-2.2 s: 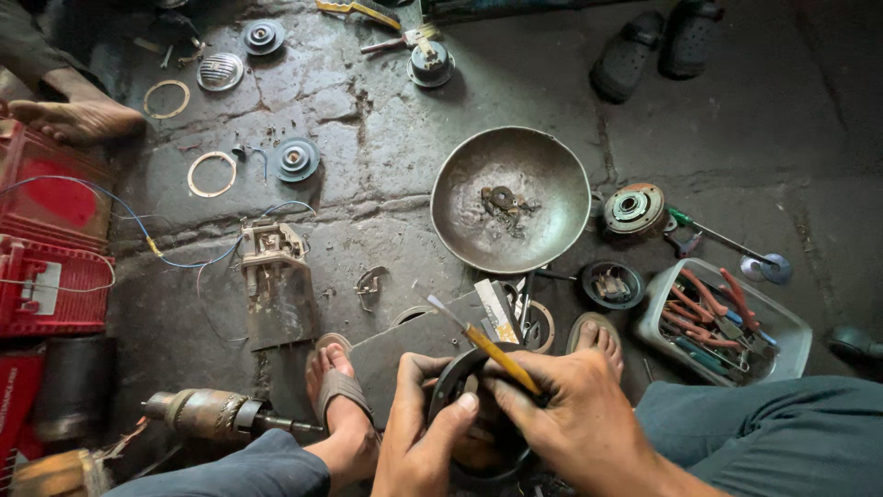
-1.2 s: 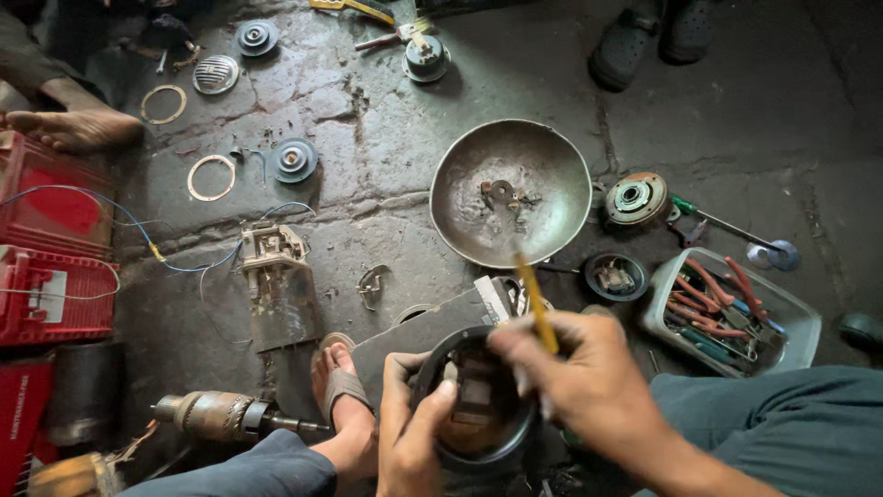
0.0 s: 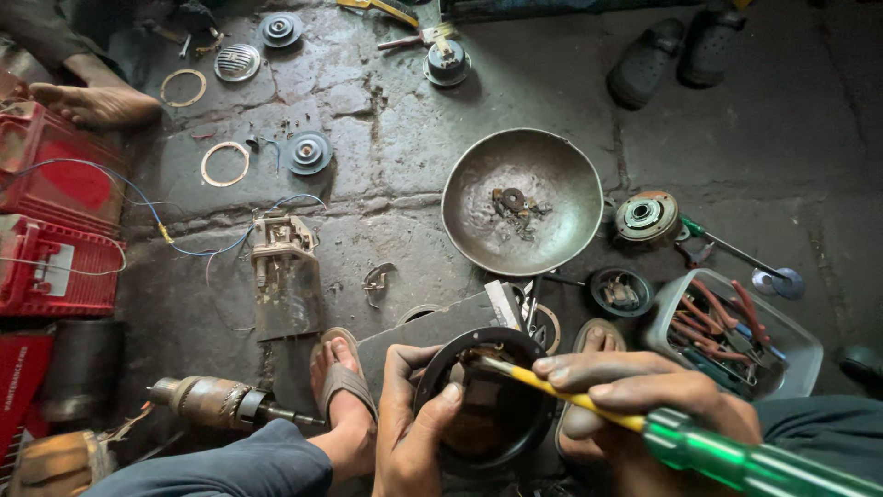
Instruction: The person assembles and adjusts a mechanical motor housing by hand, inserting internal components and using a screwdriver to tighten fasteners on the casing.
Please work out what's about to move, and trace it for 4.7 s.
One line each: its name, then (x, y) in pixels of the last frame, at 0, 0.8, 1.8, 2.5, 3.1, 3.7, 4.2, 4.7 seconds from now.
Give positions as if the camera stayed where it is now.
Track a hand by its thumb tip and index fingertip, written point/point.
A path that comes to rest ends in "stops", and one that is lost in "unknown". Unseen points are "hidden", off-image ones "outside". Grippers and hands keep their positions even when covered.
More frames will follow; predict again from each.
green-handled screwdriver with yellow shaft: (648, 428) (595, 436) (614, 435) (596, 448) (615, 418) (618, 477) (607, 474) (589, 471)
right hand: (572, 415)/(610, 387) (554, 408)/(563, 402) (548, 411)/(576, 396) (547, 426)/(560, 415) (536, 408)/(580, 394) (539, 460)/(585, 430) (529, 450)/(575, 427) (530, 451)/(576, 435)

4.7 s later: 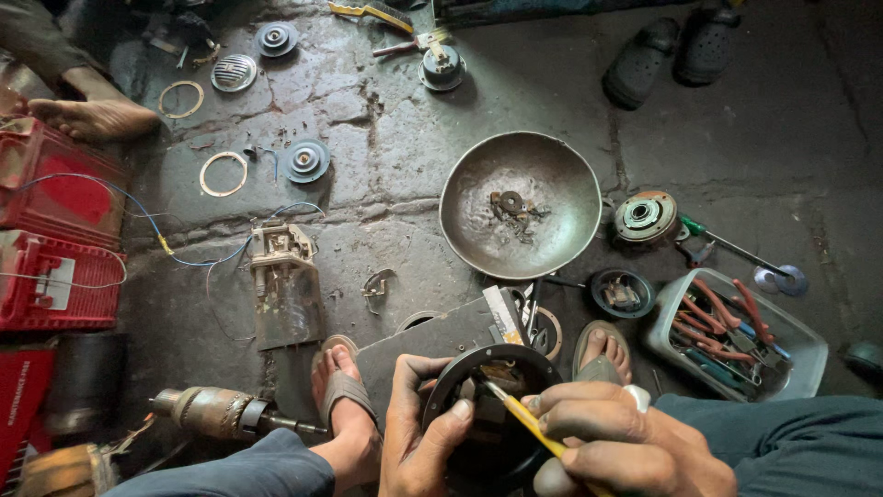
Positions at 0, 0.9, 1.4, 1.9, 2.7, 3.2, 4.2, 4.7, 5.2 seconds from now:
black round motor housing with metal bracket: (493, 416) (493, 417) (493, 414) (488, 407) (490, 401) (491, 394) (492, 388) (498, 405) (504, 415)
green-handled screwdriver with yellow shaft: (586, 476) (553, 460) (550, 454) (591, 429) (627, 369) (606, 369) (570, 296) (575, 295) (569, 323)
left hand: (463, 405)/(456, 370) (461, 406)/(455, 369) (463, 404)/(455, 366) (462, 393)/(453, 367) (462, 388)/(453, 366) (460, 386)/(454, 362) (498, 434)/(437, 335) outside/(461, 355) (433, 451)/(479, 363)
right hand: (527, 456)/(573, 440) (536, 489)/(561, 467) (530, 485)/(562, 465) (522, 424)/(534, 390) (531, 382)/(519, 351) (525, 380)/(521, 359) (537, 339)/(518, 322) (541, 346)/(517, 330) (537, 368)/(516, 341)

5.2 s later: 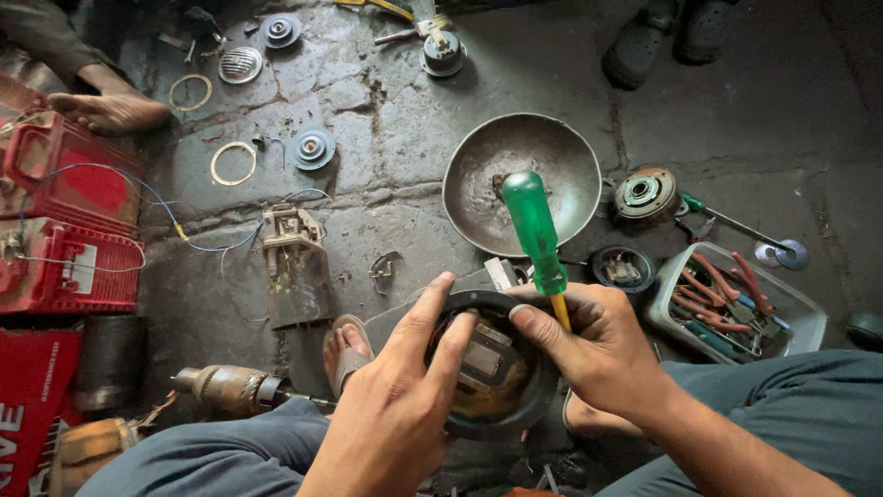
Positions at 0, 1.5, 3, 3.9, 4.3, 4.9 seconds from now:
black round motor housing with metal bracket: (490, 363) (375, 321) (426, 360) (456, 333) stops
green-handled screwdriver with yellow shaft: (550, 279) (494, 198) (502, 244) (458, 273) (460, 280) (495, 258)
left hand: (425, 396)/(466, 314) (294, 319)/(432, 302) (378, 395)/(411, 292) (495, 402)/(432, 293) (495, 401)/(434, 290) (491, 402)/(436, 301)
right hand: (521, 321)/(502, 299) (478, 262)/(448, 263) (495, 296)/(474, 290) (451, 359)/(467, 238) (453, 350)/(474, 238) (474, 308)/(489, 284)

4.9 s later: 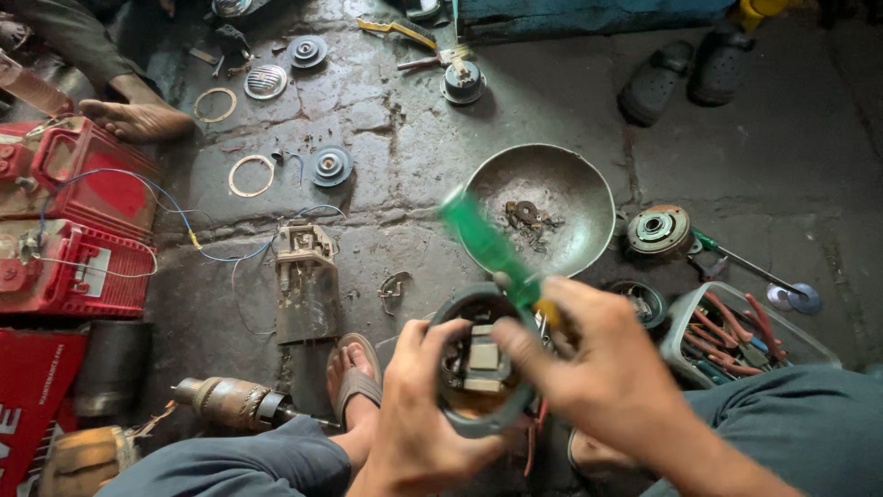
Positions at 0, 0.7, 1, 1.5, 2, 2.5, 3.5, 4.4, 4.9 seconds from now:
black round motor housing with metal bracket: (483, 362) (417, 339) (420, 340) (400, 338) (391, 329) (377, 321) (383, 315) (387, 316) (389, 322)
green-handled screwdriver with yellow shaft: (521, 286) (548, 289) (555, 293) (801, 292) (733, 395) (679, 344) (682, 390) (640, 490) (694, 405)
left hand: (513, 429)/(460, 325) (326, 345)/(467, 326) (335, 350)/(473, 326) (314, 351)/(450, 309) (299, 342)/(435, 312) (289, 340)/(429, 313) (297, 328)/(432, 302) (313, 340)/(423, 314) (301, 337)/(448, 315)
right hand: (500, 334)/(514, 310) (503, 365)/(483, 296) (508, 358)/(485, 301) (722, 269)/(632, 282) (607, 358)/(579, 329) (552, 328)/(548, 315) (516, 332)/(502, 303) (492, 377)/(495, 338) (524, 338)/(513, 314)

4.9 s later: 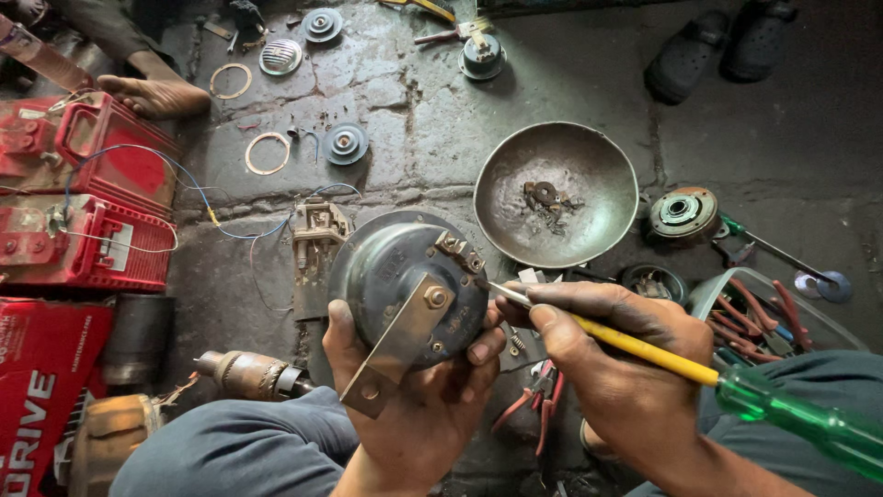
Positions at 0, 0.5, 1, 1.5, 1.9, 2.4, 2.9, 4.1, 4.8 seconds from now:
black round motor housing with metal bracket: (410, 291) (408, 293) (409, 290) (413, 293) (415, 295) (414, 303) (375, 275) (521, 358) (541, 355)
green-handled screwdriver with yellow shaft: (720, 382) (685, 432) (713, 446) (722, 346) (710, 370) (641, 429) (530, 268) (439, 302) (439, 302)
left hand: (323, 303)/(469, 287) (334, 309)/(450, 286) (331, 309)/(449, 286) (330, 302)/(457, 285) (337, 308)/(469, 288) (330, 326)/(460, 286) (306, 299)/(424, 268) (533, 428)/(502, 314) (535, 453)/(496, 282)
right hand: (545, 311)/(535, 288) (524, 340)/(516, 302) (536, 339)/(539, 300) (548, 313)/(526, 290) (541, 320)/(525, 298) (514, 327)/(514, 302) (511, 317)/(519, 330) (554, 280)/(503, 300) (576, 284)/(520, 294)

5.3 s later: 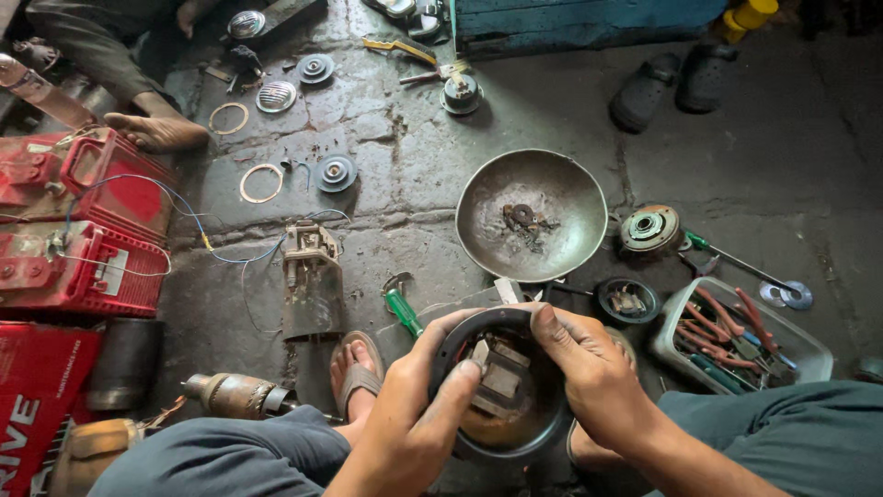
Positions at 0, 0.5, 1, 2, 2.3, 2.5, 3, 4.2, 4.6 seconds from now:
black round motor housing with metal bracket: (501, 382) (502, 390) (496, 396) (506, 402) (531, 402) (524, 411) (527, 424) (499, 393) (502, 411)
left hand: (472, 368)/(487, 321) (467, 407)/(482, 329) (463, 415)/(483, 333) (520, 421)/(529, 394) (513, 441)/(507, 429) (521, 452)/(517, 438) (517, 444)/(471, 389) (453, 438)/(487, 342) (434, 427)/(475, 360)
right hand: (541, 310)/(488, 326) (540, 314)/(492, 330) (535, 323)/(486, 335) (542, 398)/(549, 336) (616, 430)/(591, 366) (615, 462)/(579, 395) (562, 445)/(587, 390) (512, 319)/(503, 326) (498, 338)/(496, 344)

